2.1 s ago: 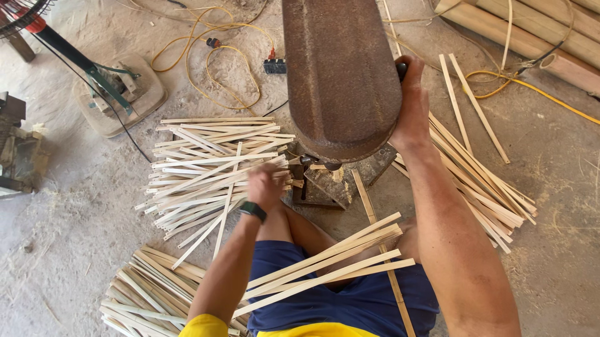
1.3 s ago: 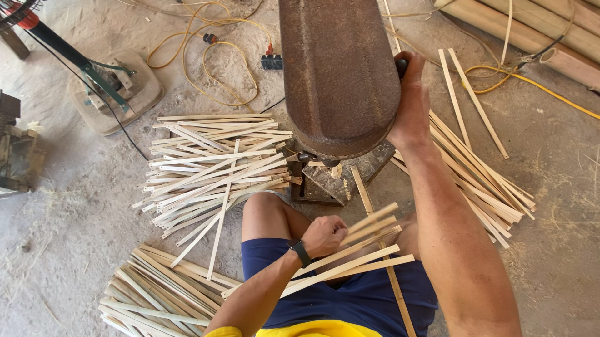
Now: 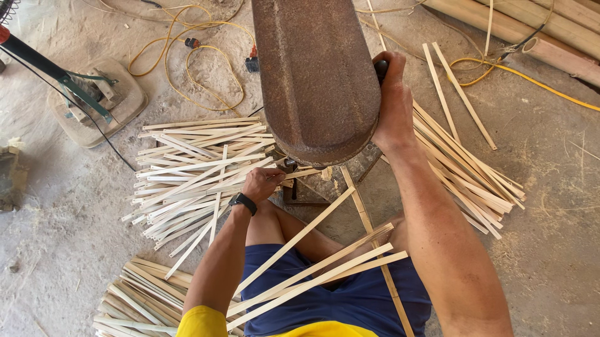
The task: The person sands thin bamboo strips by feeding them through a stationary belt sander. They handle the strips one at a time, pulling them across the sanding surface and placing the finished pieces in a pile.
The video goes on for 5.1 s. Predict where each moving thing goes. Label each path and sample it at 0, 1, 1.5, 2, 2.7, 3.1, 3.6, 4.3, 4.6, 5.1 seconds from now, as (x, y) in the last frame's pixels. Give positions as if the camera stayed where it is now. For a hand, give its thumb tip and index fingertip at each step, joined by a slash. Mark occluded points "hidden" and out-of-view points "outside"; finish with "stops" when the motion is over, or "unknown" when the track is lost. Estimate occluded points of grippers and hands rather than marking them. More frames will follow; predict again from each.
black-knobbed machine lever: (382, 69) (389, 112) (391, 129) (375, 72) (347, 84) (370, 50) (366, 63) (372, 67) (382, 94) (382, 112)
thin bamboo strip: (292, 242) (292, 242) (292, 242) (292, 242) (307, 262) (284, 204) (256, 167) (252, 172) (253, 172) (257, 173)
left hand: (282, 176)/(284, 172) (294, 175)/(288, 175) (294, 176)/(287, 176) (294, 176)/(288, 177) (314, 229)/(307, 216) (302, 197)/(304, 191) (293, 178)/(290, 172) stops
right hand: (356, 82)/(379, 58) (368, 114)/(389, 101) (375, 123)/(391, 118) (346, 88)/(353, 74) (346, 75)/(339, 75) (371, 40)/(356, 49) (363, 52)/(351, 59) (378, 57)/(360, 70) (395, 88)/(370, 91) (391, 106)/(371, 112)

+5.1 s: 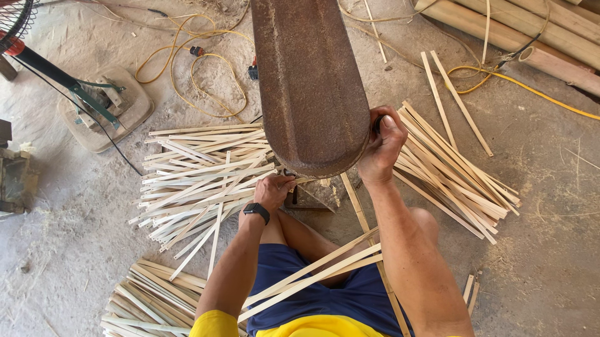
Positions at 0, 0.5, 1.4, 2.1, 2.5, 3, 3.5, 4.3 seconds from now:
black-knobbed machine lever: (378, 125) (380, 137) (366, 84) hidden hidden hidden (381, 117) (387, 142)
thin bamboo strip: (255, 189) (254, 189) (242, 191) hidden hidden hidden hidden hidden
thin bamboo strip: (313, 267) (313, 267) (313, 267) (309, 245) (251, 198) (248, 193) stops
left hand: (294, 183)/(292, 177) (295, 183)/(292, 177) (279, 182)/(277, 178) (335, 233)/(339, 226) (285, 193)/(284, 188) (288, 184)/(288, 181) stops
right hand: (386, 120)/(367, 125) (389, 129)/(372, 138) (376, 69)/(354, 95) (383, 72)/(355, 92) (381, 76)/(356, 97) (383, 76)/(356, 94) (397, 113)/(369, 117) (396, 138)/(378, 137)

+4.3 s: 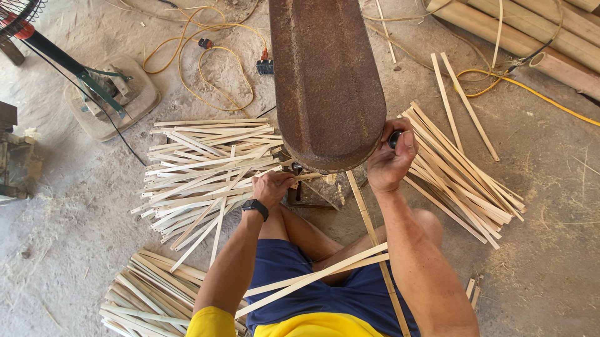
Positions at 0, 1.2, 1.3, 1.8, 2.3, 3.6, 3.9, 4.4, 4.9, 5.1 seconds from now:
thin bamboo strip: (311, 278) (312, 271) (300, 264) (252, 190) (250, 187) (246, 188) (244, 188) (235, 169) hidden hidden
thin bamboo strip: (316, 274) (316, 274) (316, 274) (316, 274) (316, 274) (316, 274) (316, 274) (316, 274) (301, 261) (252, 224)
left hand: (293, 180)/(292, 177) (354, 254)/(355, 249) (344, 239)/(347, 236) (300, 181)/(297, 176) (299, 180)/(298, 176) (299, 180)/(297, 176) (298, 180)/(296, 176) (278, 175)/(275, 170) (346, 261)/(349, 254) (302, 214)/(306, 206)
right hand: (405, 136)/(386, 134) (393, 66)/(360, 82) (392, 66)/(361, 87) (391, 66)/(360, 83) (389, 68)/(360, 86) (408, 136)/(387, 139) (399, 133)/(382, 133) (388, 58)/(360, 79) (394, 62)/(362, 79) (393, 64)/(361, 81)

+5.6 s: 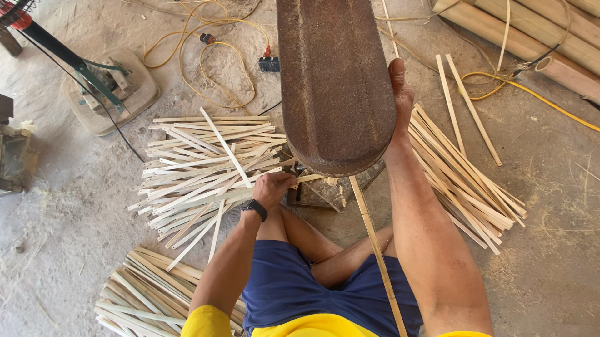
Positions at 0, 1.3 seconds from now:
right hand: (397, 67)/(365, 87) (414, 137)/(392, 140)

